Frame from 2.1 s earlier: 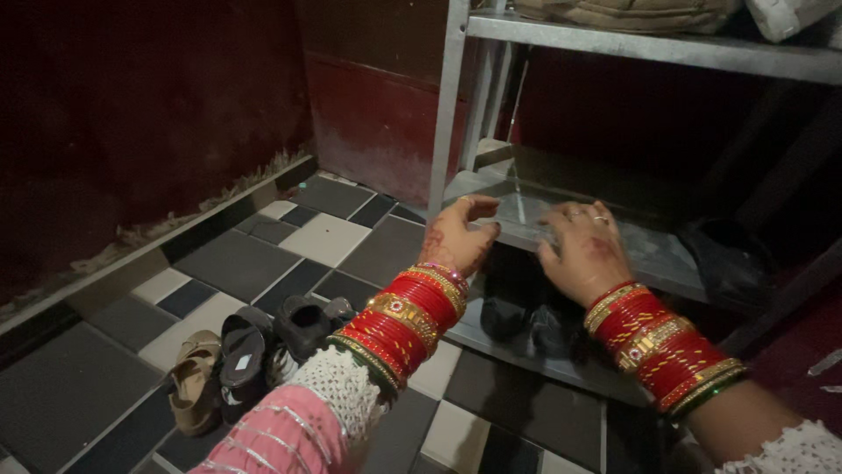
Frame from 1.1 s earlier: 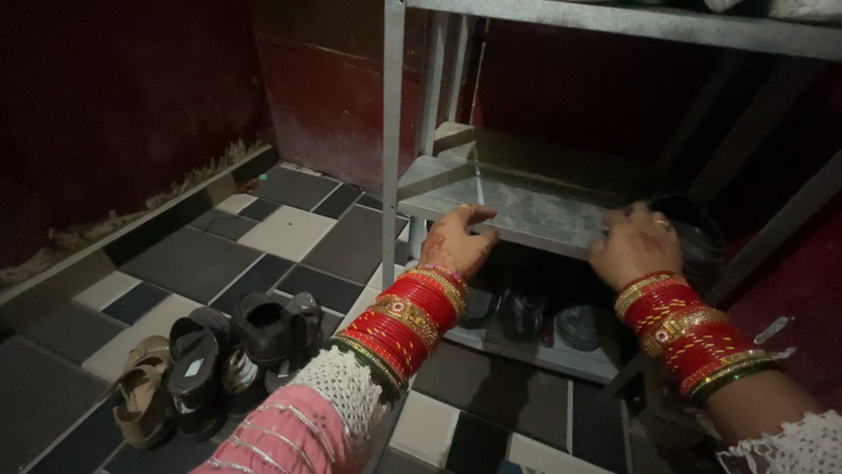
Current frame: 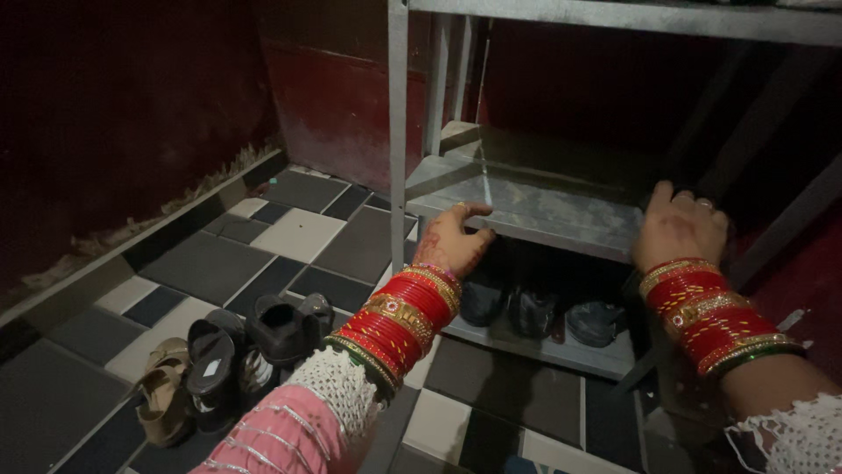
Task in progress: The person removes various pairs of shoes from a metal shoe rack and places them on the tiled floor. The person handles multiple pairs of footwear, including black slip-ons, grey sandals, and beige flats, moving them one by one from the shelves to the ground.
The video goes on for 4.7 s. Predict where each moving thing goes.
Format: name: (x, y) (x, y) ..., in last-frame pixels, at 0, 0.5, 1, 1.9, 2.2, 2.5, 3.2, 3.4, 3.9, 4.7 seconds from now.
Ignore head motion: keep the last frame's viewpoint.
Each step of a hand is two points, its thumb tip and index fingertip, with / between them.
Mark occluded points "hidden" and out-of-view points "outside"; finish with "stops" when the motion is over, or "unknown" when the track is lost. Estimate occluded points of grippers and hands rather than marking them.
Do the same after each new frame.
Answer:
black stitched loafer: (691, 211) (641, 181) (585, 165) (445, 188) (412, 198) (390, 204) (321, 216) (290, 214) (230, 255) (120, 283)
left hand: (493, 232)/(486, 207) (478, 221)/(474, 197) (455, 207)/(451, 181) (440, 155)/(447, 172) (419, 181)/(416, 165) (419, 174)/(421, 173) (369, 198)/(342, 188) (353, 207)/(317, 189) (289, 235)/(260, 203) (184, 271)/(160, 260)
right hand: (652, 233)/(667, 199) (608, 192)/(614, 168) (542, 174)/(557, 150) (446, 197)/(450, 166) (437, 190)/(442, 161) (421, 189)/(421, 162) (370, 226)/(352, 188) (351, 236)/(336, 197) (315, 235)/(304, 203) (228, 265)/(257, 246)

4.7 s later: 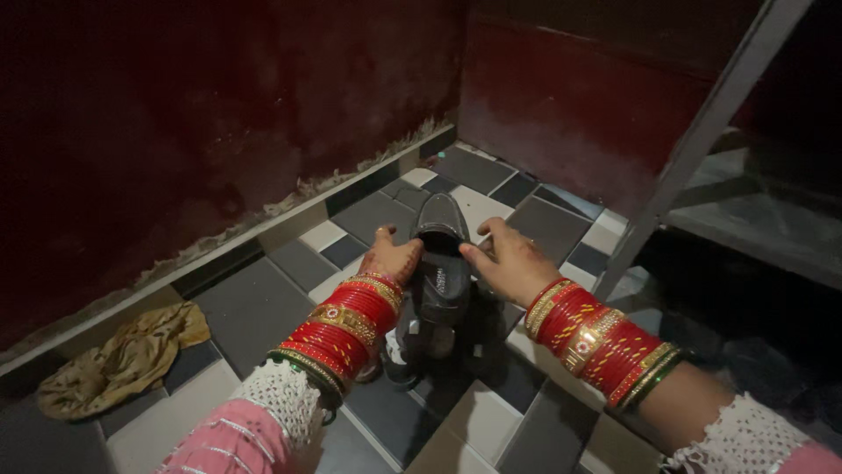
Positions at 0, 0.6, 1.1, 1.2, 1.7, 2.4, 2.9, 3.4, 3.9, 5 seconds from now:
black stitched loafer: (441, 261) (400, 281) (382, 299) (381, 304) (380, 325) (377, 332) stops
left hand: (417, 244)/(388, 227) (378, 270)/(361, 260) (365, 304)/(358, 284) (363, 308)/(358, 290) (360, 324)/(354, 310) (358, 334)/(350, 318) (365, 323)/(352, 314) (388, 288)/(381, 274) (405, 282)/(398, 263) (551, 276)/(547, 258)
right hand: (462, 248)/(484, 232) (415, 288)/(432, 257) (404, 311)/(399, 277) (400, 310)/(391, 279) (399, 328)/(390, 300) (386, 334)/(383, 307) (384, 334)/(391, 307) (412, 316)/(410, 287) (456, 309)/(450, 278) (601, 328)/(592, 299)

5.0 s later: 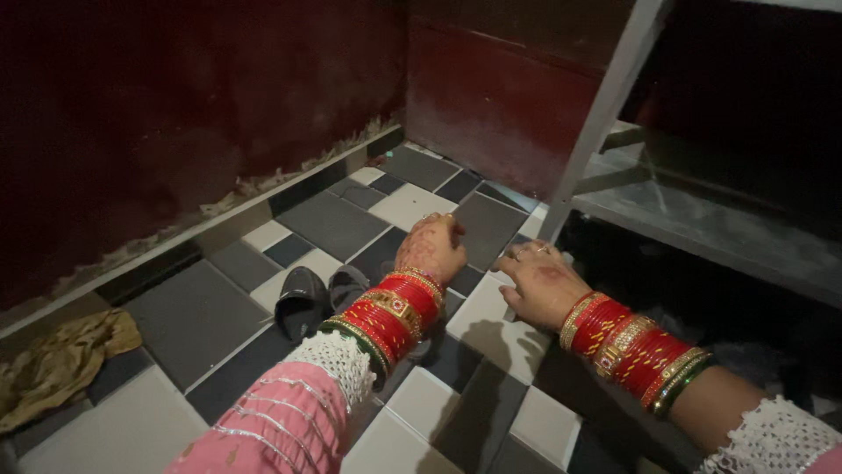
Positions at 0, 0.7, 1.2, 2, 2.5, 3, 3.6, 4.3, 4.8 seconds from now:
black slip-on shoe with grey insole: hidden hidden (617, 308) (617, 308) (617, 308) (617, 308) (617, 308) (614, 311) (591, 325)
left hand: (460, 247)/(458, 232) (525, 262)/(523, 248) (555, 277)/(554, 261) (576, 298)/(578, 275) (587, 307)/(588, 290) (583, 317)/(581, 297) (555, 325)/(552, 307) (554, 326)/(551, 310) (556, 328)/(550, 314)
right hand: (501, 290)/(495, 267) (570, 303)/(566, 285) (610, 315)/(606, 296) (673, 345)/(670, 324) (684, 354)/(685, 319) (653, 342)/(649, 324) (619, 357)/(603, 329) (610, 350)/(622, 340) (576, 362)/(590, 371)

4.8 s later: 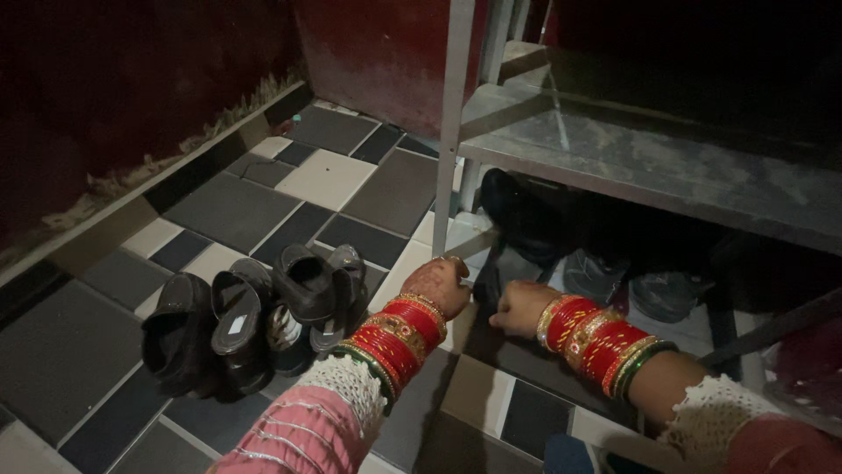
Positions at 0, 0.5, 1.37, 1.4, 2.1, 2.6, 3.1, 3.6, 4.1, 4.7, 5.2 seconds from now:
glossy black slip-on shoe: (521, 216) (521, 216) (515, 217) (516, 218) (518, 235) (506, 242) (526, 244) (526, 249) (521, 254) (505, 253) (488, 260)
black slip-on shoe with grey insole: (497, 280) (496, 275) (505, 275) (505, 276) (498, 284) (485, 279) (479, 269) (481, 269) (475, 260) hidden hidden
left hand: (465, 288)/(461, 273) (466, 297)/(464, 279) (507, 295)/(468, 282) (510, 296)/(468, 279) (488, 303)/(475, 313) (470, 306)/(467, 304) (456, 281)/(445, 282) (478, 292)/(466, 292) (489, 285)/(480, 280) (501, 284)/(471, 225) (515, 305)/(491, 237)
right hand: (493, 321)/(510, 326) (510, 288)/(504, 256) (534, 290)/(538, 244) (533, 289)/(538, 244) (524, 291)/(534, 278) (515, 292)/(531, 279) (519, 289)/(535, 280) (518, 286)/(529, 276) (508, 285)/(520, 278) (495, 277)/(510, 265) (481, 253)/(494, 245)

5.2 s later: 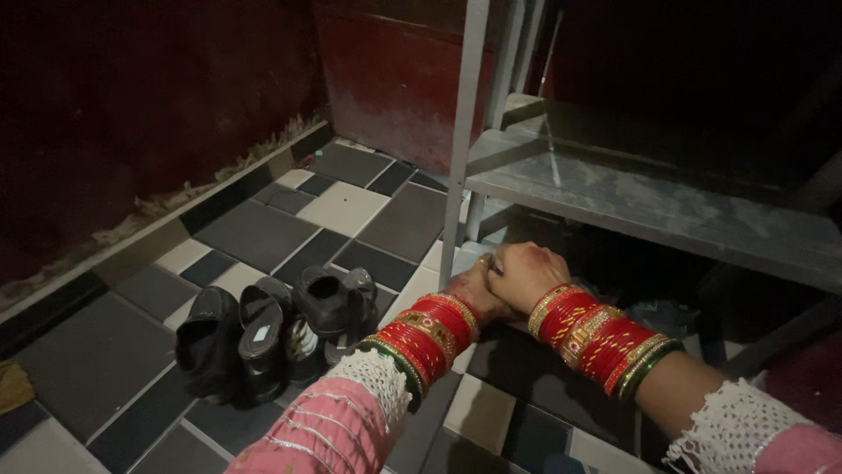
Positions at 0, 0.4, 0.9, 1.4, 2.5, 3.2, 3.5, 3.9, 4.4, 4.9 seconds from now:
glossy black slip-on shoe: (495, 271) (491, 282) (462, 288) (421, 271) (292, 266) (291, 280) (267, 264) (269, 272) stops
black slip-on shoe with grey insole: hidden hidden hidden hidden (497, 285) (497, 285) (497, 285) (497, 285) (497, 285) (476, 308)
left hand: (519, 320)/(498, 260) (512, 309)/(489, 249) (479, 314)/(457, 254) (417, 301)/(414, 243) (260, 295)/(235, 258) (229, 295)/(240, 246) (249, 281)/(256, 258) (277, 283)/(283, 251) (323, 289)/(327, 260) (373, 285)/(379, 262)
right hand: (489, 272)/(501, 266) (486, 256)/(497, 261) (448, 258)/(462, 263) (395, 244)/(402, 247) (291, 284)/(304, 275) (300, 281)/(306, 274) (312, 284)/(315, 274) (336, 285)/(340, 277) (383, 279)/(387, 277) (445, 280)/(450, 269)

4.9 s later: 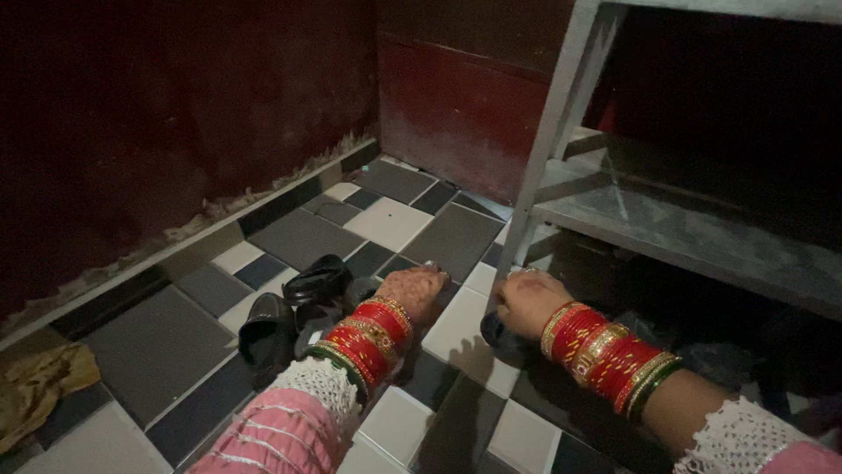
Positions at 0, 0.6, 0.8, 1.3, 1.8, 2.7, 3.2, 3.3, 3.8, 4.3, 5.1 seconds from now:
black slip-on shoe with grey insole: (524, 337) (533, 326) (538, 326) (543, 324) (544, 325) (551, 325) (547, 327) (547, 327) (552, 325) (545, 322) (459, 294)
left hand: (431, 306)/(438, 284) (482, 326)/(488, 306) (498, 330)/(496, 323) (501, 333)/(510, 313) (491, 349)/(498, 340) (491, 348)/(489, 340) (485, 355)/(487, 337) (493, 354)/(491, 350) (511, 355)/(530, 344) (515, 336)/(537, 319) (431, 303)/(447, 271)
right hand: (503, 307)/(507, 297) (550, 323)/(558, 320) (563, 331)/(571, 330) (565, 345)/(565, 330) (565, 352)/(559, 333) (564, 358)/(565, 338) (563, 358)/(567, 340) (564, 358)/(562, 340) (576, 360)/(583, 347) (569, 336)/(562, 316) (476, 316)/(476, 298)

